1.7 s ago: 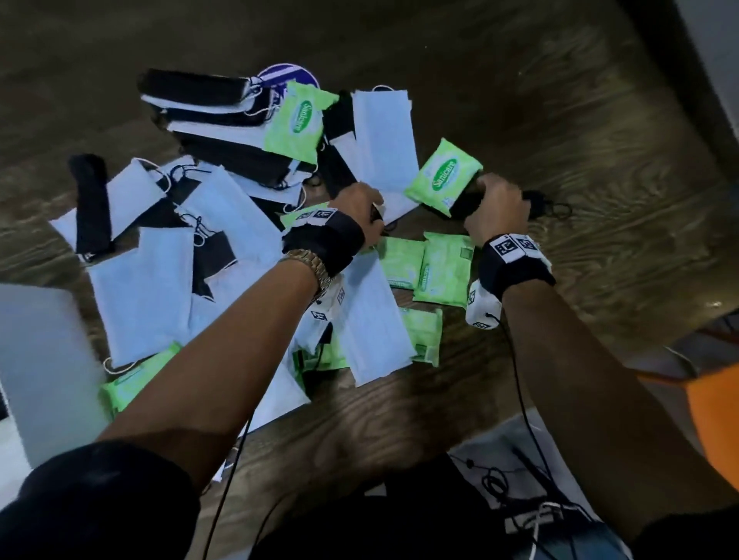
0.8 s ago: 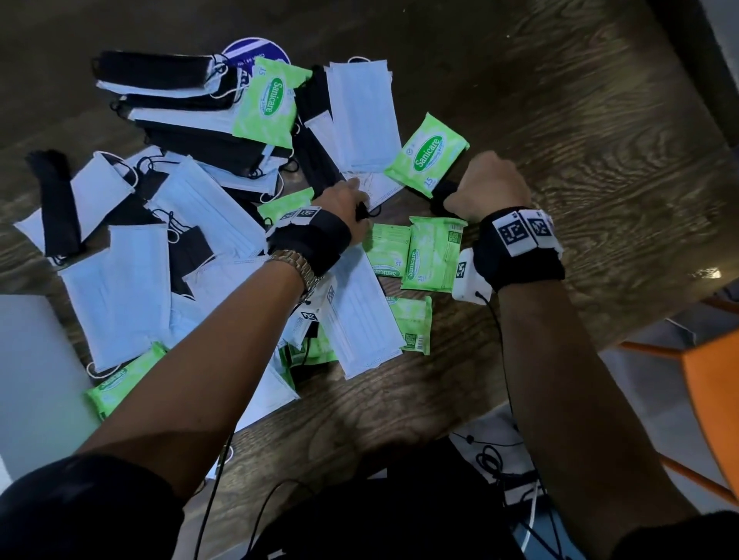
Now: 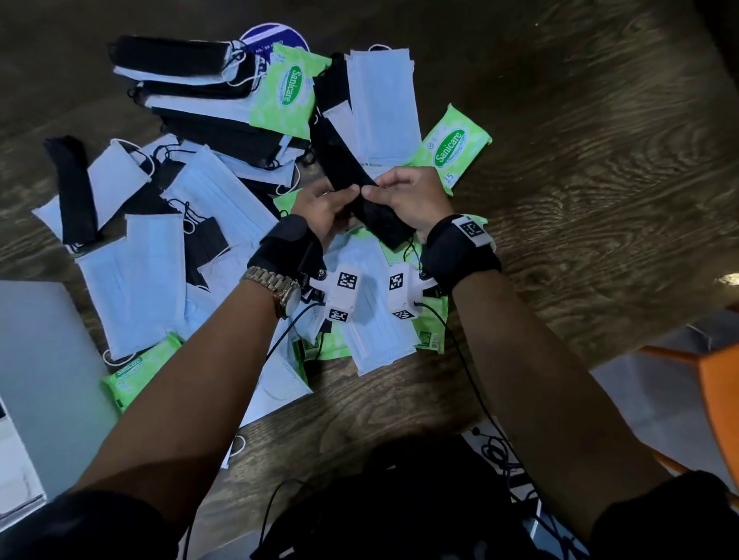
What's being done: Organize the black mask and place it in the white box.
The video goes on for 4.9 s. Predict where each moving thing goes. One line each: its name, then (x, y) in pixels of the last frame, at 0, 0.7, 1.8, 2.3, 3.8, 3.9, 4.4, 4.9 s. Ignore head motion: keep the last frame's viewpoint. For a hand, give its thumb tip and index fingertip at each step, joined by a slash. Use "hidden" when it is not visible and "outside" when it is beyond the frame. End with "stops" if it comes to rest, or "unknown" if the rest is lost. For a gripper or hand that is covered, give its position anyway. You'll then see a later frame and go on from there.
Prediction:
stack of black masks: (360, 191) (333, 182) (283, 211) (300, 200) (265, 226) (257, 220) (269, 218) (277, 212)
black face mask: hidden hidden (331, 140) (311, 145) hidden hidden hidden hidden
black face mask: (331, 83) (331, 83) (331, 83) (331, 83) (352, 103) (341, 106) hidden hidden
white face mask: (344, 127) (344, 127) (344, 127) (344, 127) (325, 168) (312, 159) (351, 173) (351, 173)
left hand: (359, 192)/(355, 188) (324, 184)/(312, 189) (262, 219)/(277, 195) (277, 152)/(297, 179) (236, 213)/(244, 224) (229, 208)/(242, 217) (264, 213)/(270, 211) (255, 218)/(259, 219)
right hand: (364, 193)/(374, 193) (339, 187)/(350, 189) (361, 172)/(361, 171) (322, 155)/(327, 160) (343, 139)/(347, 118) (314, 147)/(316, 114) (263, 212)/(272, 220) (307, 192)/(317, 220)

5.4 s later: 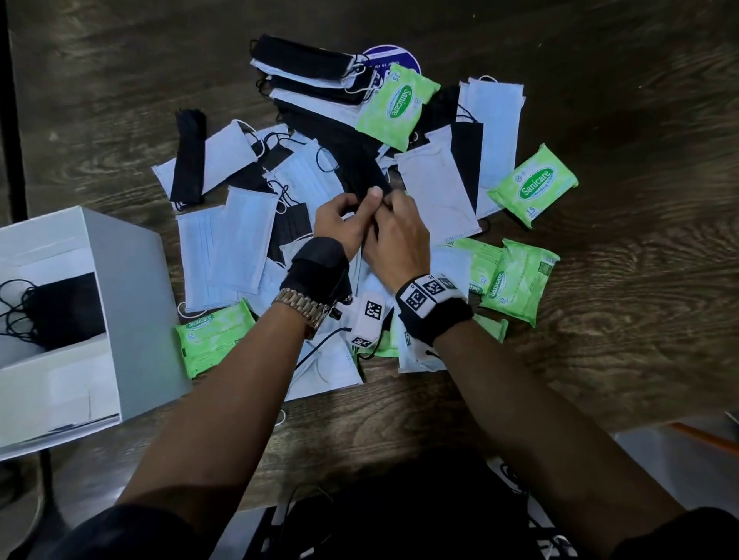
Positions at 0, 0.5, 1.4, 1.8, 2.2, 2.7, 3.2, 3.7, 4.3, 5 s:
stack of black masks: (363, 185) (360, 202) (345, 194) (231, 193) (95, 235) (89, 304) (94, 300) (85, 304) (77, 306) (67, 308)
stack of black masks: (189, 157) (189, 157) (189, 157) (189, 157) (189, 157) (189, 157) (189, 157) (182, 154) (159, 150) (247, 194)
black face mask: (304, 57) (304, 57) (304, 57) (304, 57) (304, 57) (304, 57) (304, 57) (304, 57) (304, 57) (287, 56)
left hand: (376, 191)/(369, 216) (358, 203)/(348, 186) (331, 189)/(302, 175) (184, 210)/(124, 174) (16, 271)/(18, 258) (47, 334)/(59, 324) (26, 315)/(35, 300) (71, 291)/(87, 282) (31, 214)/(46, 208) (224, 179)/(225, 193)
right hand: (369, 223)/(373, 210) (377, 187)/(383, 190) (355, 208)/(360, 187) (258, 220)/(277, 197) (112, 240)/(101, 237) (104, 308)/(87, 304) (74, 299)/(69, 290) (195, 213)/(170, 194) (171, 159)/(178, 158) (301, 78)/(297, 64)

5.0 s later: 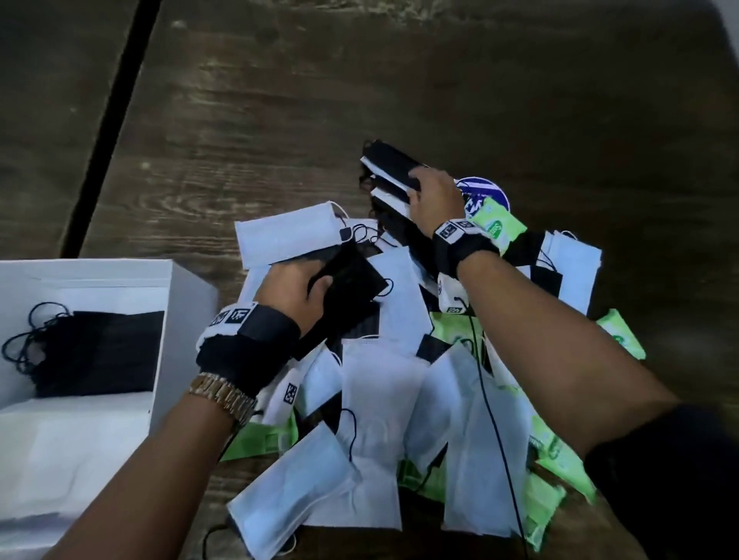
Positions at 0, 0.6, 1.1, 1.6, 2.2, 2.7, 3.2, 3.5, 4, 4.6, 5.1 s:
stack of black masks: (341, 289) (337, 291) (346, 300) (334, 309) (328, 329) (364, 336) (303, 344) (296, 364) (293, 374) (290, 352) (302, 366)
black face mask: (395, 163) (403, 153) (398, 251) (424, 239) (386, 286) (378, 299) hidden hidden hidden hidden hidden
black face mask: hidden hidden hidden hidden hidden hidden (361, 323) (354, 324) (346, 327) (419, 323) (402, 315)
light blue face mask: (387, 176) (395, 166) (385, 264) hidden hidden hidden hidden hidden hidden hidden hidden
light blue face mask: hidden hidden hidden hidden hidden hidden (393, 280) (393, 280) (393, 280) (406, 288) (387, 304)
left hand: (329, 274)/(321, 283) (316, 271)/(300, 209) (340, 264)/(341, 266) (326, 275)/(329, 274) (328, 296)/(332, 293) (363, 295)/(365, 304) (289, 320)/(278, 340) (272, 338)/(269, 357) (274, 353)/(238, 319) (285, 339)/(289, 327) (293, 346)/(298, 336)
right hand: (413, 191)/(411, 178) (428, 173)/(425, 177) (417, 277)/(416, 270) (422, 290)/(424, 289) (415, 295)/(431, 288) (380, 334)/(390, 338) (376, 337)/(379, 337) (359, 330)/(373, 317) (352, 331)/(361, 323) (428, 300)/(440, 302) (389, 347)/(412, 284)

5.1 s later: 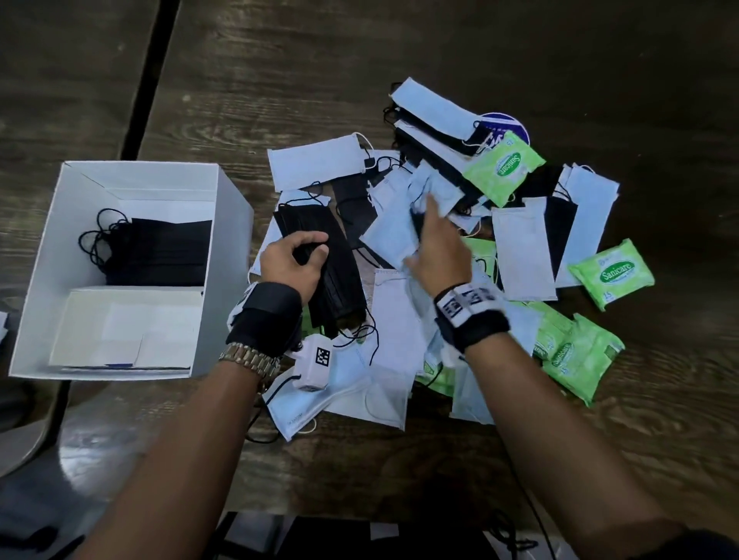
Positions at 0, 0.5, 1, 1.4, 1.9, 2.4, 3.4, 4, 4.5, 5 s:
stack of black masks: (329, 269) (338, 275) (340, 278) (347, 279) (403, 253) (406, 285) (422, 270) (371, 254) (290, 222) (160, 240)
black face mask: (420, 225) (419, 271) (415, 269) (416, 269) hidden hidden hidden hidden hidden hidden
light blue face mask: (406, 216) (416, 204) stops
left hand: (322, 244)/(327, 236) (333, 256)/(340, 246) (336, 266)/(346, 262) (347, 265)/(353, 263) (367, 230)/(379, 268) (403, 268)/(399, 254) (408, 275)/(404, 255) (347, 237)/(331, 194) (236, 228)/(236, 216) (108, 246)/(113, 239)
right hand: (407, 257)/(431, 197) (418, 272)/(451, 255) (438, 274)/(445, 246) (435, 266)/(438, 264) (443, 252)/(450, 261) (429, 268)/(443, 259) (418, 286)/(427, 267) (391, 268)/(395, 245) (352, 228)/(344, 220) (187, 231)/(186, 234)

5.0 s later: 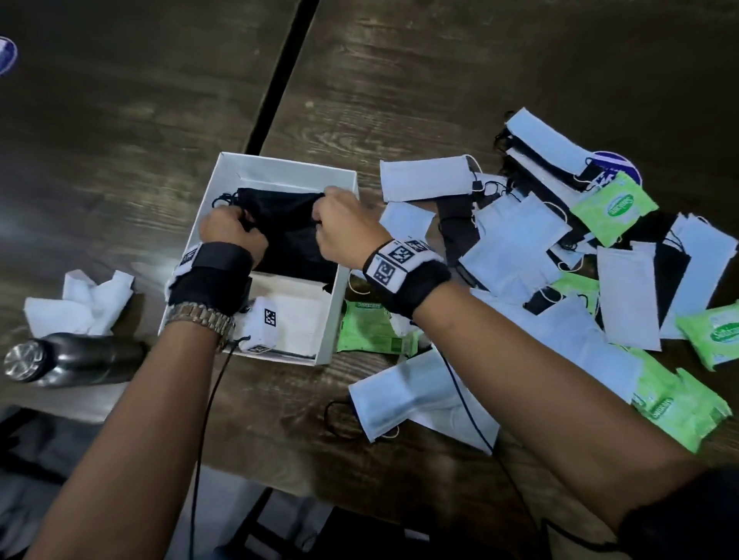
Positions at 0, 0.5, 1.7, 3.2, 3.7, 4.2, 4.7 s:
stack of black masks: (289, 233) (276, 241) stops
stack of black masks: (670, 277) (670, 277) (670, 277) (653, 232) (580, 261) (530, 267) (517, 276)
left hand: (251, 233)/(253, 227) (281, 269)/(257, 259) (430, 207)/(407, 142) (631, 244)/(610, 241) (578, 244)/(577, 250) (523, 251)/(522, 255) (506, 258)/(509, 213)
right hand: (329, 230)/(328, 233) (314, 260)/(310, 255) (459, 238)/(466, 225) (639, 239)/(655, 245) (570, 256)/(575, 252) (571, 244)/(576, 238) (594, 213)/(587, 226)

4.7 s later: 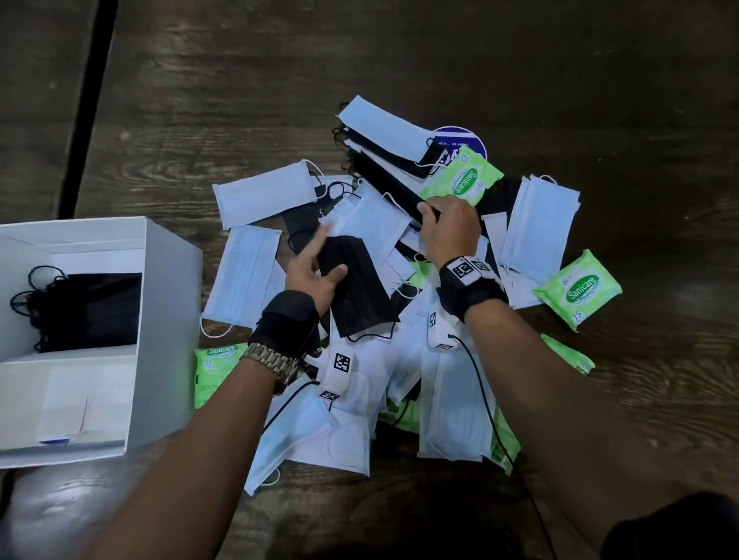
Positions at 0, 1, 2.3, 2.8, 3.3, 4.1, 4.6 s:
stack of black masks: (357, 286) (341, 283) (344, 347) (308, 332) (303, 305) (275, 325) (274, 320)
black face mask: (390, 188) (390, 197) (362, 277) (361, 276) hidden hidden hidden
black face mask: (308, 244) (308, 244) (308, 244) (308, 244) (318, 256) (334, 275) (335, 268)
left hand: (345, 269)/(335, 222) (321, 261)/(306, 236) (346, 297)/(342, 306) (303, 300)/(303, 296) (308, 284)/(307, 290) (287, 296)/(277, 290) (270, 298)/(285, 292)
right hand: (426, 201)/(426, 214) (413, 232)/(424, 213) (368, 308)/(387, 290) (386, 289)/(397, 291) (310, 337)/(326, 329) (319, 318)/(340, 301) (351, 283)/(346, 284)

